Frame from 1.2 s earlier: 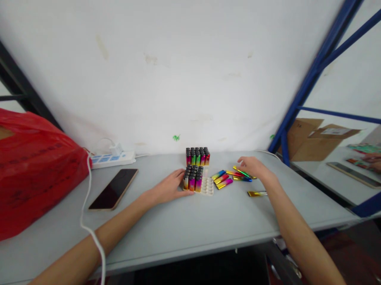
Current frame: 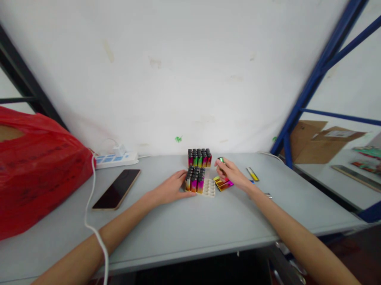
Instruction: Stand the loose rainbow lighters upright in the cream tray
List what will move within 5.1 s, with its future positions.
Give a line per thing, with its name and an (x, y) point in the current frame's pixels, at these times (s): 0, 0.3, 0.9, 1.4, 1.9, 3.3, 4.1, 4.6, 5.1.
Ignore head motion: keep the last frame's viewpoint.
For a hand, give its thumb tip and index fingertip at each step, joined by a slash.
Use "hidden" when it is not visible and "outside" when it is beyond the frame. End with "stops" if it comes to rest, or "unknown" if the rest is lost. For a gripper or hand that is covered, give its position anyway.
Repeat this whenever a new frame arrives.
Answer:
green and gold lighter: (221, 161) (221, 168) (212, 173) (208, 174) (208, 174) (208, 174) hidden hidden hidden
silver and gold lighter: (252, 174) (252, 174) (252, 174) (252, 174) (251, 173) (221, 166) (208, 177) stops
right hand: (216, 160)/(217, 168) (212, 165)/(224, 174) (208, 167)/(214, 175) (205, 174)/(206, 175) (246, 169)/(248, 166) (219, 158)/(214, 167) (205, 175)/(211, 178) (208, 174)/(216, 181) (224, 175)/(220, 172)

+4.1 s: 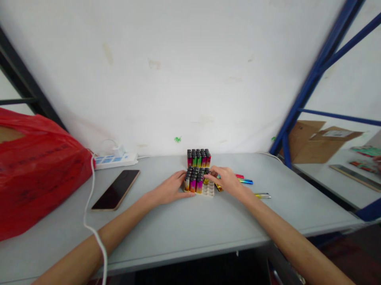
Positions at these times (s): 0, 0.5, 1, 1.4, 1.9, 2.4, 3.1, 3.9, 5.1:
blue and gold lighter: hidden hidden (218, 176) (221, 169) (224, 161) (222, 168) (208, 179) stops
silver and gold lighter: (261, 196) (261, 196) (261, 196) (261, 196) (261, 196) (261, 196) (261, 196) (261, 196) (215, 160)
right hand: (204, 176)/(210, 179) (207, 174)/(216, 181) (223, 176)/(219, 173) (222, 170)/(223, 169) (222, 155)/(220, 160) (213, 164)/(220, 175) (205, 175)/(212, 181) (240, 172)/(241, 174) (212, 158)/(213, 165)

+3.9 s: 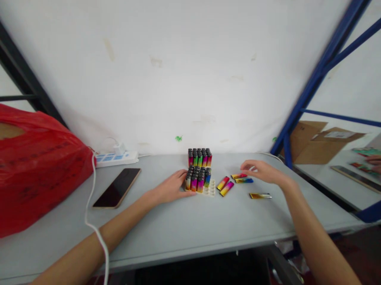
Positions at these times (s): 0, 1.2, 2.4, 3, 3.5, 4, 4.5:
silver and gold lighter: (260, 196) (216, 160) (220, 165) (207, 183) stops
red and gold lighter: (239, 177) (239, 177) (239, 177) (239, 177) (239, 176) (238, 175) (232, 162)
right hand: (241, 172)/(242, 173) (213, 158)/(214, 164) (213, 164)/(219, 173) (206, 179)/(218, 184) (217, 169)/(219, 176) (238, 178)/(239, 177) (229, 157)/(230, 162)

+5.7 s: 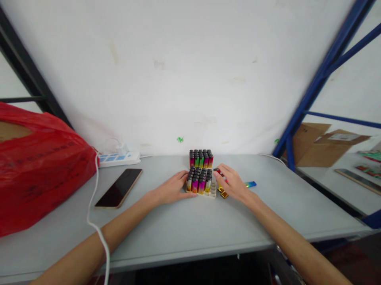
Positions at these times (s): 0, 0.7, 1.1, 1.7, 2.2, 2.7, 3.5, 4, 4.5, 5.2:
red and gold lighter: (220, 173) (209, 185) stops
blue and gold lighter: (249, 184) (249, 184) (246, 177) (242, 167) (225, 164) (225, 168) (215, 177) stops
magenta and gold lighter: (225, 195) (225, 195) (225, 195) (225, 195) (225, 195) (225, 195) (225, 195) (226, 191) (229, 170) (228, 172)
right hand: (213, 172)/(218, 180) (204, 189)/(212, 191) (226, 175)/(227, 182) (243, 165)/(242, 165) (218, 160)/(222, 169) (218, 165)/(223, 174) (214, 178)/(216, 180) (231, 193)/(229, 187) (228, 163)/(225, 165) (218, 169)/(226, 180)

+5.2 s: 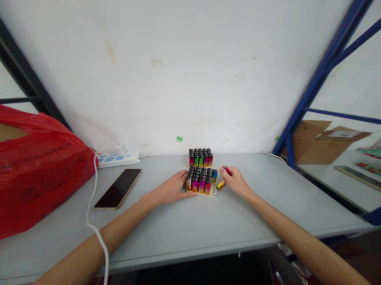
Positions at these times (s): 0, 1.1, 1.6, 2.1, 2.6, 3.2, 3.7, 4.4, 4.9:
magenta and gold lighter: (227, 171) (216, 178) (218, 179) (215, 174) (215, 174) (215, 174) (215, 174) (215, 174) hidden
red and gold lighter: (221, 184) (221, 184) (221, 184) (221, 184) (228, 165) (235, 165) (230, 166) (214, 177) (214, 171)
left hand: (197, 195)/(196, 177) (197, 196)/(197, 175) (197, 196)/(197, 176) (197, 195)/(197, 177) (197, 196)/(197, 175) (197, 190)/(193, 173) stops
right hand: (217, 167)/(226, 178) (213, 177)/(221, 183) (214, 179)/(219, 184) (224, 185)/(220, 179) (228, 166)/(227, 166) (224, 161)/(228, 172) (220, 164)/(222, 173) (210, 176)/(213, 179) (207, 188)/(215, 185)

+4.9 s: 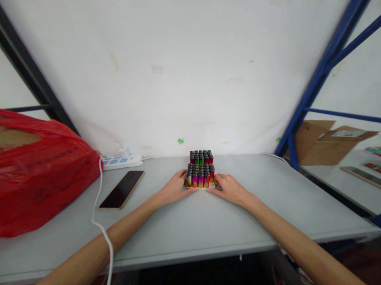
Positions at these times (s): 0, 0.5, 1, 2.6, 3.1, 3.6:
cream lighter tray: (201, 183) (201, 175) (202, 177) (202, 181) stops
left hand: (197, 190)/(195, 175) (201, 183)/(196, 170) (135, 185)/(123, 177) (193, 156)/(193, 155) (189, 153)/(197, 156) (185, 155)/(189, 156)
right hand: (207, 190)/(215, 187) (211, 180)/(215, 181) (214, 174)/(215, 179) (209, 150)/(204, 155) (212, 149)/(203, 150) (213, 152)/(207, 156)

